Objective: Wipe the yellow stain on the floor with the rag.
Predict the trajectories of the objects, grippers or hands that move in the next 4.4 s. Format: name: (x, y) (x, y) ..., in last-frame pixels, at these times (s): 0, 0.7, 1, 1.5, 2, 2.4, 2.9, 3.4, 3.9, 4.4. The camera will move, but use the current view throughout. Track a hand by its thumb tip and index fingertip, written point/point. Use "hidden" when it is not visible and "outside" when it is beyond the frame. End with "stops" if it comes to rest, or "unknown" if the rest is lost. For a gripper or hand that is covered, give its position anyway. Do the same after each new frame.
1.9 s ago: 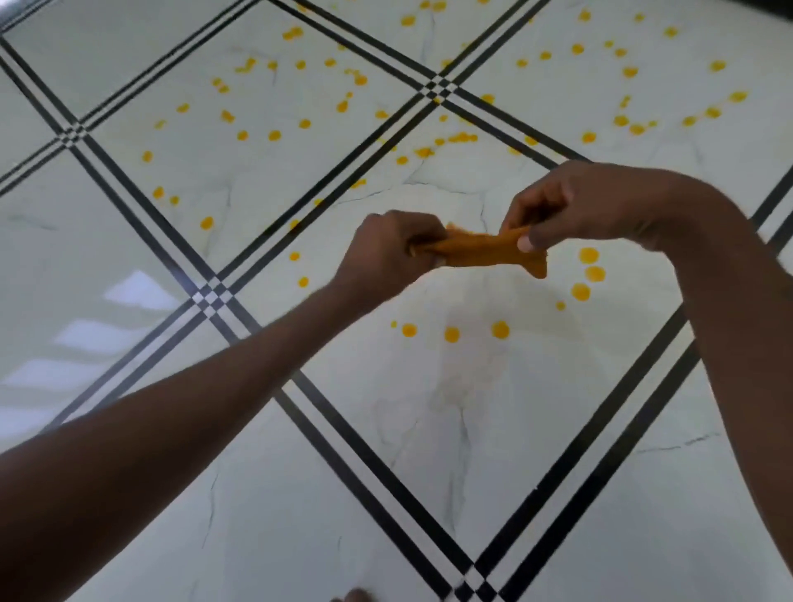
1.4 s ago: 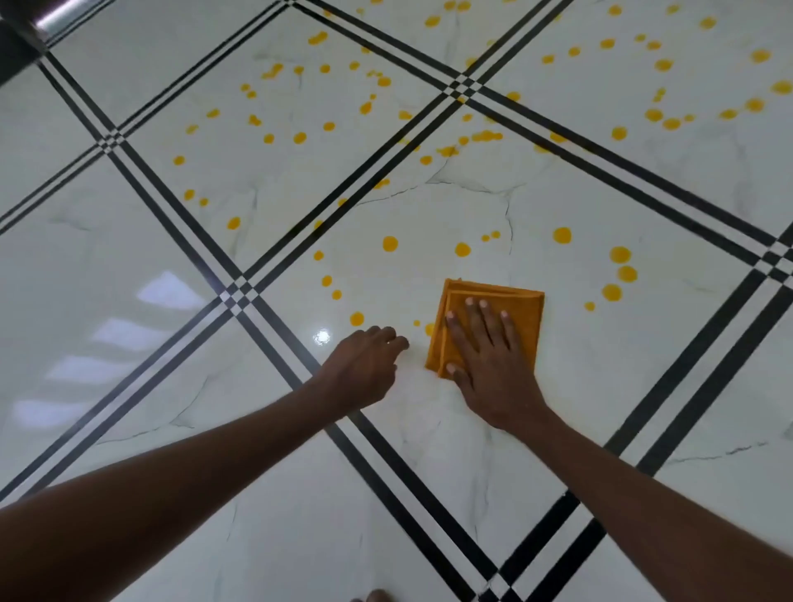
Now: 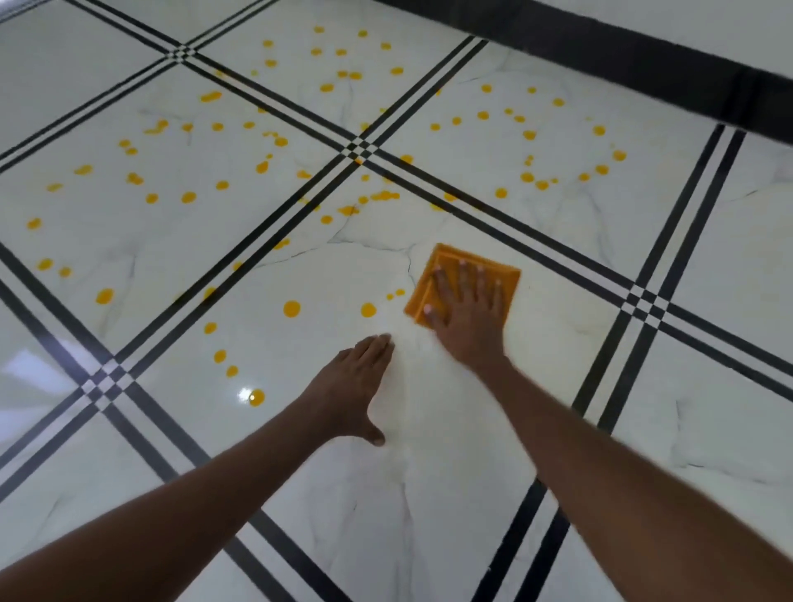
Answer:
orange rag: (463, 294) (492, 368) (452, 364) (377, 384) (278, 370) (310, 285) (248, 260) (334, 217) (370, 205) (342, 193)
left hand: (389, 436)/(389, 334) (384, 427)/(391, 335) (291, 394)/(271, 329) (217, 475)/(175, 392) (188, 442)/(157, 365) (183, 450)/(150, 355) (177, 441)/(150, 352) (265, 336)/(231, 259) (311, 307)/(272, 236) (315, 302)/(274, 227)
right hand: (434, 307)/(452, 274) (442, 365)/(483, 336) (403, 360)/(443, 327) (329, 396)/(358, 350) (250, 409)/(248, 355) (271, 310)/(296, 280) (216, 288)/(227, 261) (304, 237)/(321, 219) (342, 221)/(358, 196) (316, 207)/(327, 181)

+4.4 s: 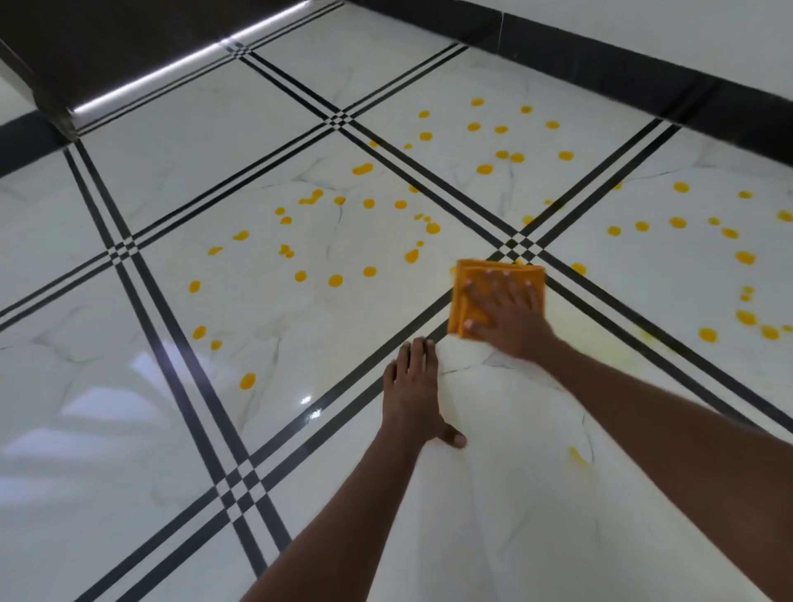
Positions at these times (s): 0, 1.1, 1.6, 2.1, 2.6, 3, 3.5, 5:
orange rag: (498, 300) (588, 427) (582, 446) (681, 432) (627, 389) (561, 311) (648, 299) (778, 332)
left hand: (463, 439)/(425, 338) (492, 438)/(460, 349) (493, 441)/(462, 350) (570, 424)/(543, 357) (531, 407)/(494, 332) (529, 410)/(495, 332) (531, 385)/(499, 344) (619, 345)/(611, 272)
right hand: (469, 314)/(480, 281) (547, 455)/(559, 397) (547, 484)/(543, 423) (647, 449)/(648, 401) (594, 408)/(594, 360) (537, 327)/(537, 294) (616, 321)/(625, 295) (747, 327)/(770, 300)

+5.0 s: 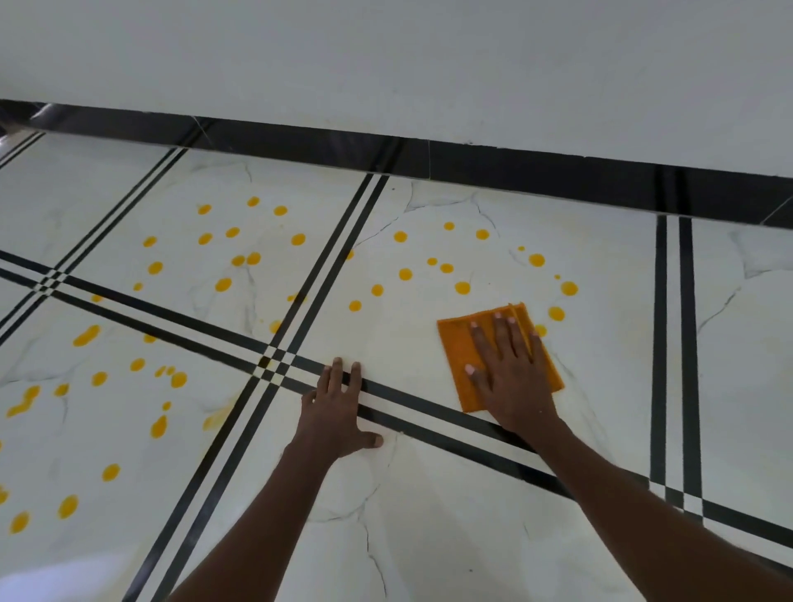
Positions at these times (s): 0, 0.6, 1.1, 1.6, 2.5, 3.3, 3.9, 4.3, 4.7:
orange rag: (499, 356) (512, 380) (497, 349) (464, 304) (463, 303) (421, 232) (385, 265) (376, 286) (375, 363)
left hand: (384, 432)/(355, 358) (433, 419)/(415, 325) (413, 417)/(400, 324) (396, 418)/(397, 324) (345, 398)/(310, 313) (341, 400)/(311, 317) (337, 398)/(311, 315) (342, 399)/(309, 317) (339, 408)/(294, 356)
right hand: (475, 365)/(486, 326) (474, 391)/(493, 345) (461, 361)/(477, 317) (432, 315)/(451, 281) (428, 314)/(449, 284) (386, 242)/(409, 212) (354, 281)/(366, 247) (345, 304)/(362, 270) (342, 388)/(351, 344)

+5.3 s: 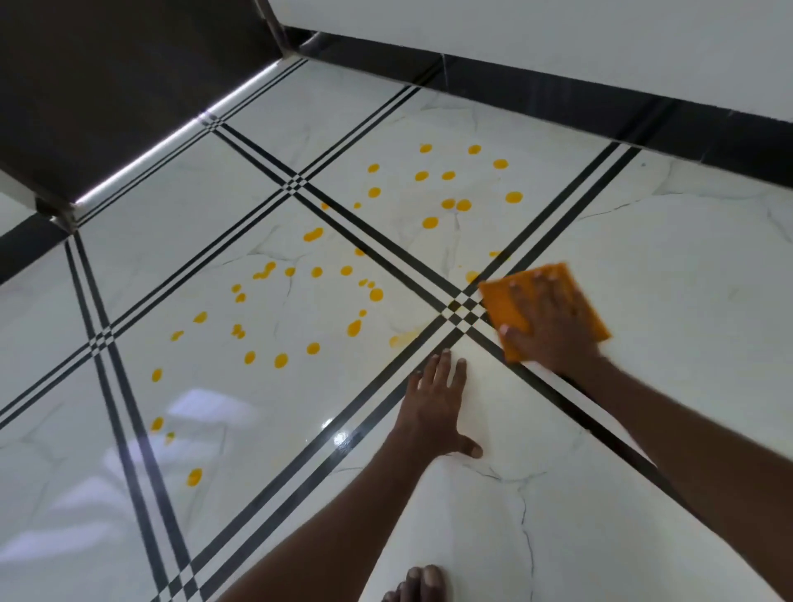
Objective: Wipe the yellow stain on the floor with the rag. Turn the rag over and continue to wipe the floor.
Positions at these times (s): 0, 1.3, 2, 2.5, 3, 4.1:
orange rag: (543, 312) (522, 328) (505, 317) (517, 336) (443, 232) (570, 267)
left hand: (477, 445)/(458, 354) (432, 440)/(385, 359) (429, 446)/(356, 382) (375, 385)/(364, 355) (412, 239)/(397, 220) (495, 94)/(504, 94)
right hand: (505, 324)/(523, 295) (479, 346)/(491, 311) (464, 337)/(481, 297) (497, 356)/(500, 338) (431, 147)/(443, 172) (566, 117)/(532, 125)

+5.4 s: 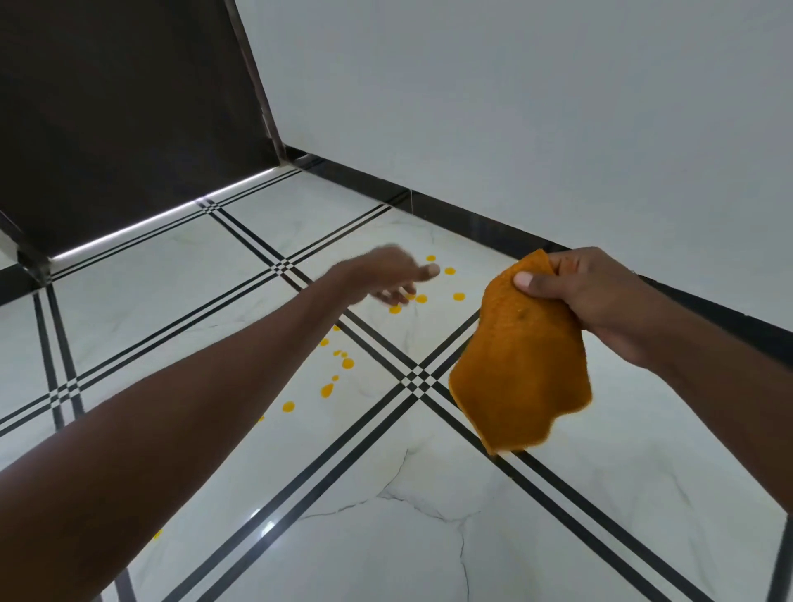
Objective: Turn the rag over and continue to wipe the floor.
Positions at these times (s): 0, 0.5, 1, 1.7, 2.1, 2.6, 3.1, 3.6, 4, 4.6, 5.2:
orange rag: (522, 357) (520, 306) (525, 303) (501, 284) (420, 336) (281, 359) (291, 436) (285, 393) (248, 385) (256, 390) (159, 451)
left hand: (439, 269)/(419, 285) (465, 237)/(494, 280) (492, 252)/(460, 224) (467, 248)/(459, 232) (386, 313)/(381, 305) (239, 383)/(249, 373) (211, 451)/(205, 408) (216, 469)/(195, 409) (209, 469)/(197, 409) (111, 448)/(90, 431) (64, 524)/(62, 478)
right hand: (512, 272)/(510, 269) (554, 250)/(566, 241) (569, 255)/(600, 240) (559, 255)/(562, 244) (469, 302)/(468, 295) (321, 361)/(310, 357) (255, 451)/(264, 412) (258, 407)/(267, 377) (221, 406)/(224, 378) (231, 404)/(238, 378) (133, 478)/(125, 450)

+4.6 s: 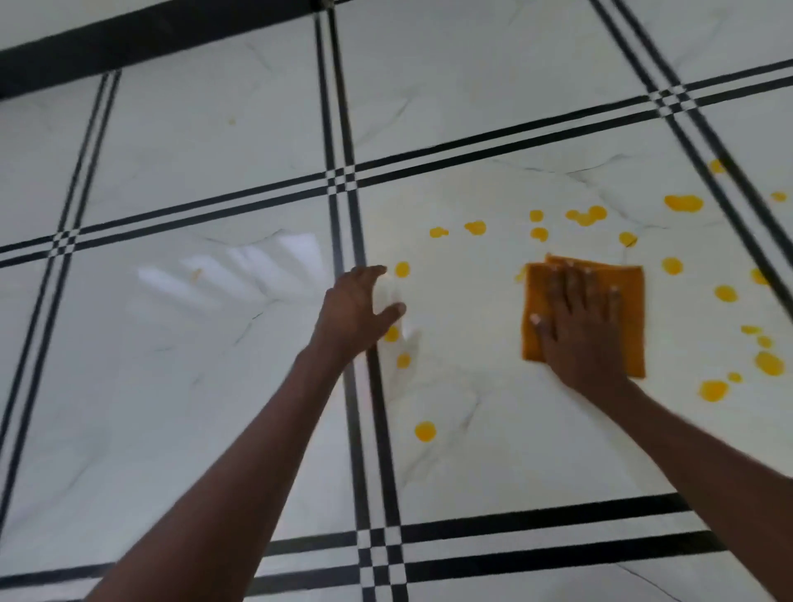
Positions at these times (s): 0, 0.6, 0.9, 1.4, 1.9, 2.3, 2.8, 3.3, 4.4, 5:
orange rag: (585, 317) (439, 329) (436, 425) (432, 347) (513, 294) (570, 216) (656, 223) (703, 235) (721, 288) (782, 346)
left hand: (401, 305)/(380, 265) (332, 349)/(339, 299) (336, 353)/(339, 300) (338, 329)/(339, 294) (397, 341)/(371, 254) (400, 338)/(378, 247) (545, 283)/(504, 209) (545, 292)/(522, 206) (555, 263)/(536, 208) (628, 330)/(626, 249)
right hand: (542, 317)/(556, 277) (406, 345)/(402, 302) (391, 444)/(394, 388) (392, 357)/(400, 308) (471, 287)/(501, 250) (534, 213)/(558, 183) (615, 222)/(640, 193) (666, 215)/(697, 189) (689, 281)/(697, 256) (734, 322)/(780, 298)

